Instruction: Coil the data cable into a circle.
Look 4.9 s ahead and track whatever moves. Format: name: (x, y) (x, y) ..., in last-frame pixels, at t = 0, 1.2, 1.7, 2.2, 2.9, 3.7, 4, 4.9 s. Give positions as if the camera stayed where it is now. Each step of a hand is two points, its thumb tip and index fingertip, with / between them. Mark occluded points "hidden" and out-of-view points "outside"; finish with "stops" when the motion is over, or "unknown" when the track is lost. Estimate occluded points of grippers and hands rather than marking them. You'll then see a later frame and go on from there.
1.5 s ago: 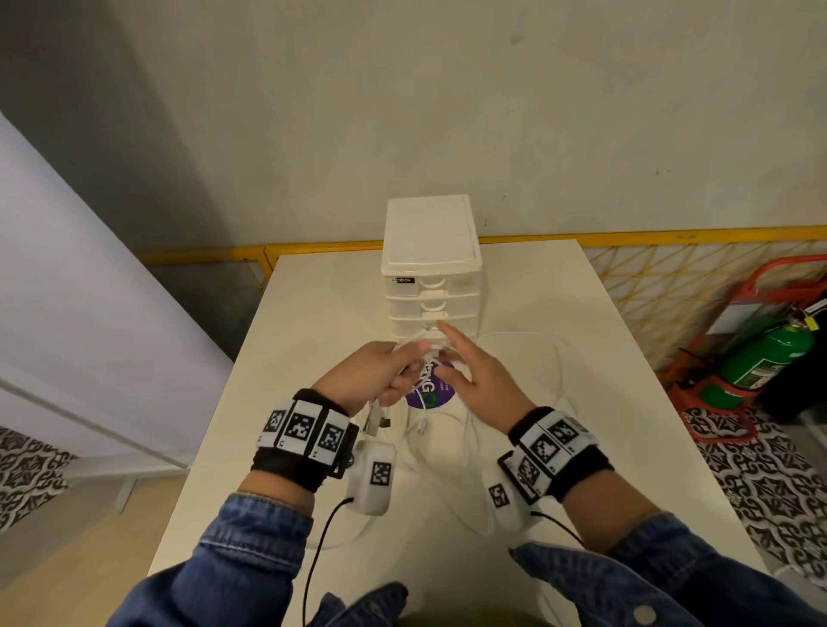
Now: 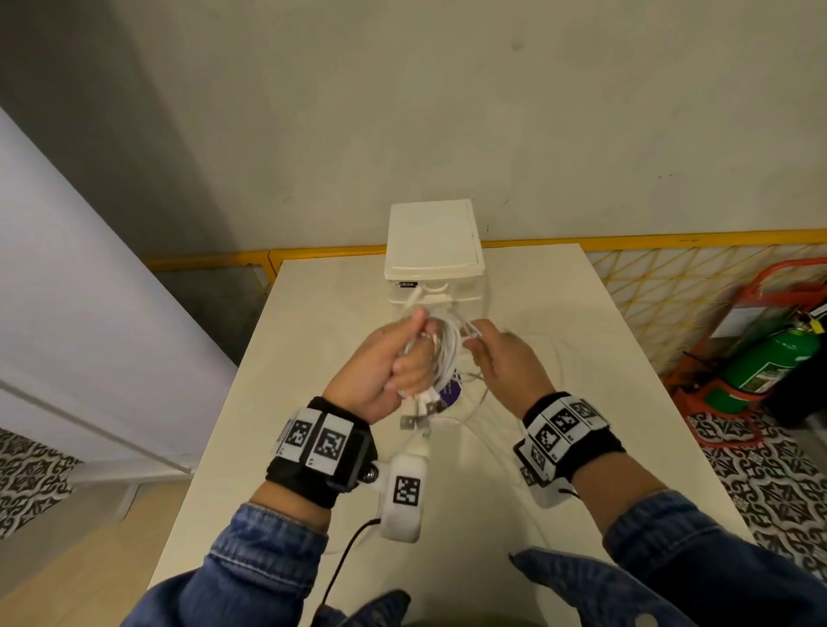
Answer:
white data cable: (439, 346) (408, 364) (388, 346) (388, 352) (448, 367) (434, 350) (433, 348) (306, 311)
left hand: (424, 306)/(439, 334) (441, 382)/(421, 381) (410, 351)/(393, 366) (412, 362)/(394, 379) (469, 382)/(449, 402) (457, 350)/(445, 382) (417, 308)/(431, 349) (316, 288)/(334, 312)
right hand: (465, 340)/(461, 334) (436, 390)/(432, 390) (487, 369)/(465, 335) (447, 359)/(435, 347) (509, 289)/(500, 291) (498, 281)/(495, 288) (468, 336)/(454, 333) (411, 427)/(394, 413)

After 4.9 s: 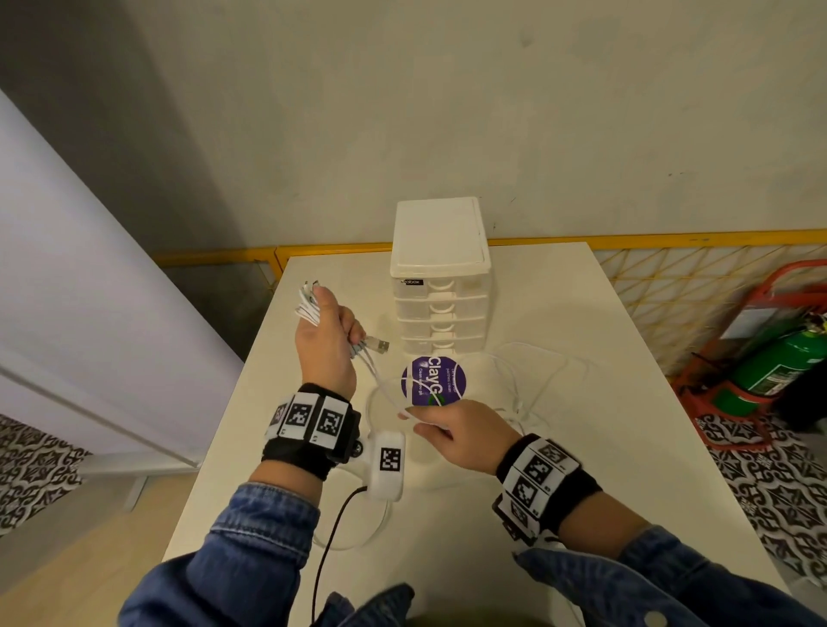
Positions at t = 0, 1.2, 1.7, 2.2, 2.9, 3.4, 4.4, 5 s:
white data cable: (311, 308) (442, 355) (431, 371) (396, 306) (363, 311) (423, 378) (424, 384) (416, 336)
left hand: (321, 285)/(339, 309) (449, 337)/(436, 381) (454, 355)/(432, 386) (337, 268)/(393, 294) (417, 320)/(387, 349) (432, 323)/(438, 393) (450, 329)/(500, 354) (409, 288)/(423, 299)
right hand: (415, 425)/(398, 410) (440, 353)/(430, 333) (445, 340)/(432, 332) (459, 380)/(452, 399) (415, 404)/(412, 409) (440, 358)/(435, 351) (442, 322)/(432, 347) (455, 360)/(461, 384)

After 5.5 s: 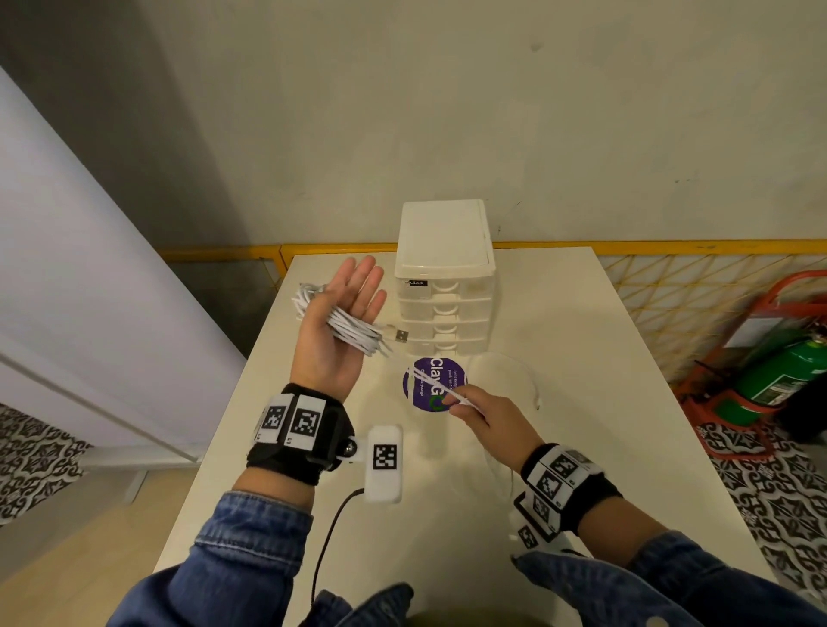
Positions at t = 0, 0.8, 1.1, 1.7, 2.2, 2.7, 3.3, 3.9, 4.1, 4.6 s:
white data cable: (342, 323) (421, 398) (437, 388) (427, 360) (419, 305) (307, 266) (428, 357) (449, 351) stops
left hand: (342, 287)/(360, 260) (428, 334)/(480, 380) (468, 408)/(477, 421) (442, 347)/(483, 353) (425, 269)/(461, 268) (353, 239)/(350, 244) (464, 370)/(443, 399) (480, 365)/(456, 391) (470, 355)/(451, 380) (468, 334)/(449, 369)
right hand: (453, 404)/(445, 402) (439, 359)/(433, 363) (444, 359)/(447, 356) (485, 347)/(475, 353) (464, 363)/(454, 387) (437, 396)/(428, 408) (468, 343)/(455, 348) (468, 329)/(446, 335) (478, 332)/(451, 368) (463, 328)/(451, 337)

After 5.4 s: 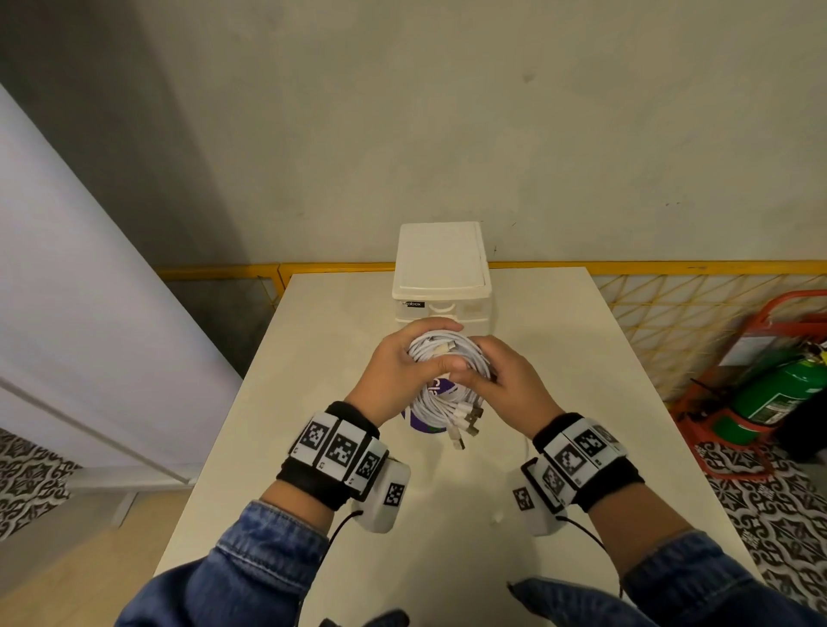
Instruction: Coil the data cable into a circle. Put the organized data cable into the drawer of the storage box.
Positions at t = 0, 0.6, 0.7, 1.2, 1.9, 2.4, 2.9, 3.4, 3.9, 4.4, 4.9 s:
white data cable: (447, 378) (432, 337) (431, 335) (470, 342) (460, 367) (466, 374) (441, 399) (476, 368) (512, 327) (510, 329) (503, 330)
left hand: (464, 361)/(460, 328) (418, 312)/(412, 292) (414, 312)/(408, 292) (460, 336)/(448, 315) (451, 344)/(457, 335) (457, 355)/(460, 344) (432, 359)/(439, 348) (449, 334)/(454, 341) (441, 371)/(445, 374) (445, 368)/(451, 375) (449, 399)/(451, 398)
right hand: (455, 366)/(452, 347) (497, 347)/(451, 356) (497, 354)/(454, 362) (500, 332)/(487, 328) (470, 338)/(464, 334) (468, 350)/(470, 351) (450, 351)/(443, 366) (474, 300)/(488, 344) (483, 278)/(485, 281) (474, 288)/(480, 270) (473, 285)/(481, 270)

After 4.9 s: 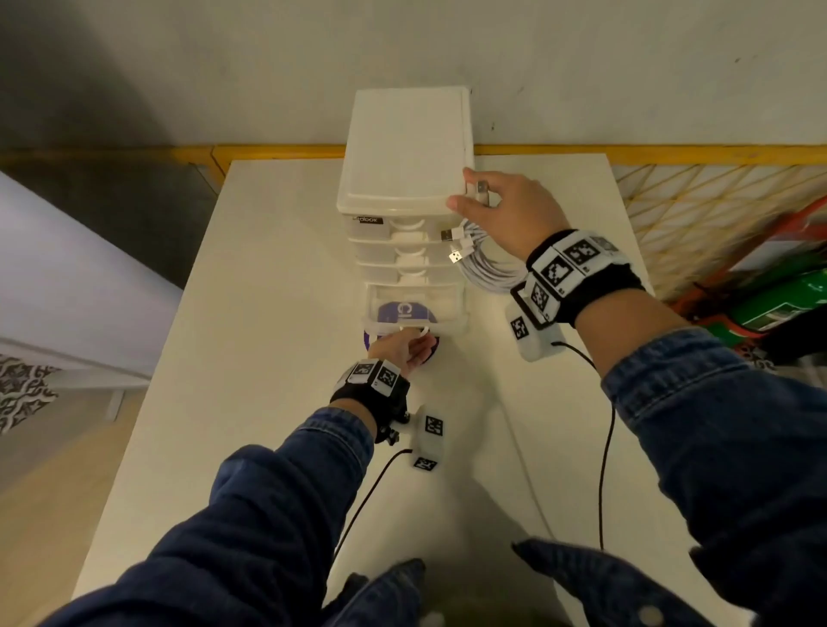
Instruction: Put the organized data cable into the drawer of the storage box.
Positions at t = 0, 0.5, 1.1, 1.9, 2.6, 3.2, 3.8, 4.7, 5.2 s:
white data cable: (488, 260) (477, 265) (475, 267) (408, 312) (415, 328) stops
clear plastic drawer: (415, 310) (413, 328) (410, 331) stops
left hand: (420, 332)/(422, 332) (423, 372)/(420, 371) (419, 378)/(414, 384) (345, 229)/(340, 238) (406, 329)/(408, 283) (406, 337)/(410, 303) (409, 327)/(413, 310) (412, 320)/(410, 289) (411, 329)/(403, 299)
right hand: (451, 197)/(465, 170) (452, 199)/(469, 173) (452, 197)/(467, 170) (423, 272)/(411, 273) (413, 290)/(417, 293) (428, 306)/(428, 283) (429, 326)/(423, 302) (439, 330)/(446, 294) (427, 326)/(433, 303)

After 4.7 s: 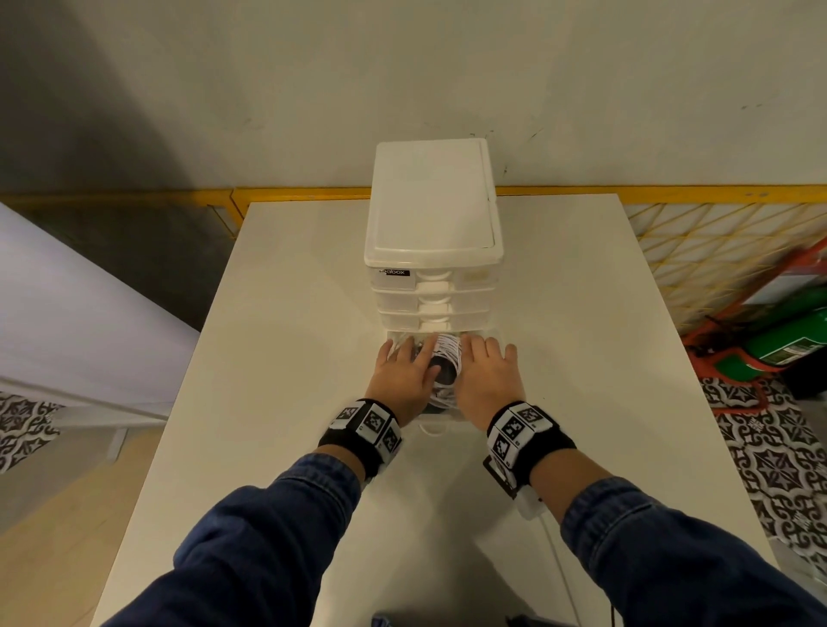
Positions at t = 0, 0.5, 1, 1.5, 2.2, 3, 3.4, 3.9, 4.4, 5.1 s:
white data cable: (443, 370) (440, 372) (437, 370) (429, 369) (427, 370) (425, 367) (427, 356) (429, 345) (431, 344) (432, 337)
clear plastic drawer: (438, 387) (438, 387) (438, 387) (438, 387) (432, 379) (430, 372) (431, 364) (430, 354) (433, 348) (434, 342)
left hand: (435, 364)/(431, 332) (434, 375)/(424, 342) (434, 374)/(421, 335) (384, 279)/(373, 276) (421, 234)/(390, 208) (420, 236)/(392, 208) stops
right hand: (462, 375)/(468, 337) (451, 372)/(454, 347) (431, 408)/(433, 357) (435, 396)/(440, 349) (437, 393)/(420, 371) (429, 405)/(424, 352) (439, 395)/(426, 349) (459, 391)/(437, 362) (469, 371)/(443, 354) (451, 352)/(479, 312)

